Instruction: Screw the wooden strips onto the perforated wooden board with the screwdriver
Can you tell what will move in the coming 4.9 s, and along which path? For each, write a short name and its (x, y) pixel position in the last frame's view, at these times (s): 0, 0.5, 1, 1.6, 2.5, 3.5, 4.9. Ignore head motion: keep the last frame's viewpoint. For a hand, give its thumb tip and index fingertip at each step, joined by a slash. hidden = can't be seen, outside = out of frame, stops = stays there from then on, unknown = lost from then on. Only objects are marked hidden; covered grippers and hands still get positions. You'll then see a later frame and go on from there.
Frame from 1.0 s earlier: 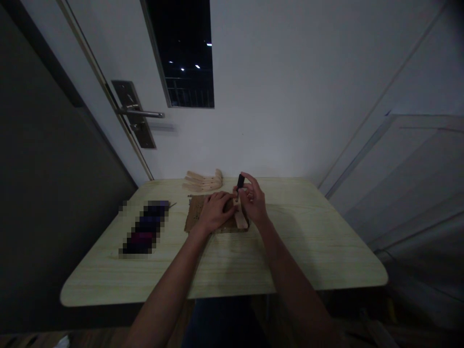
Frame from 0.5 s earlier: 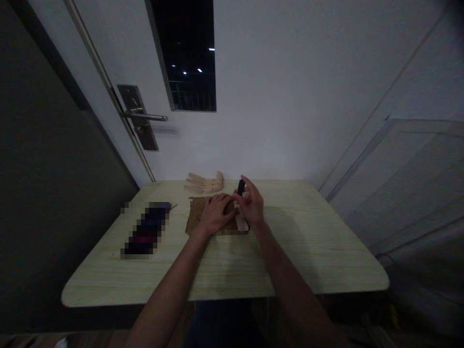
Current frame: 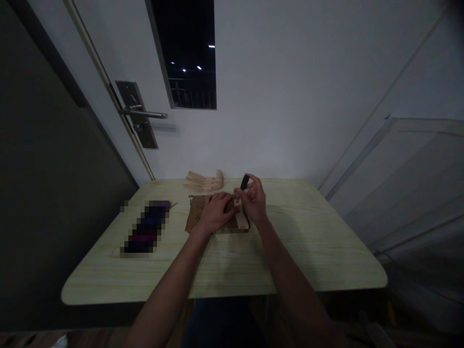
right hand: (238, 189)/(246, 175) (241, 189)/(234, 187) (235, 190)/(245, 172) stops

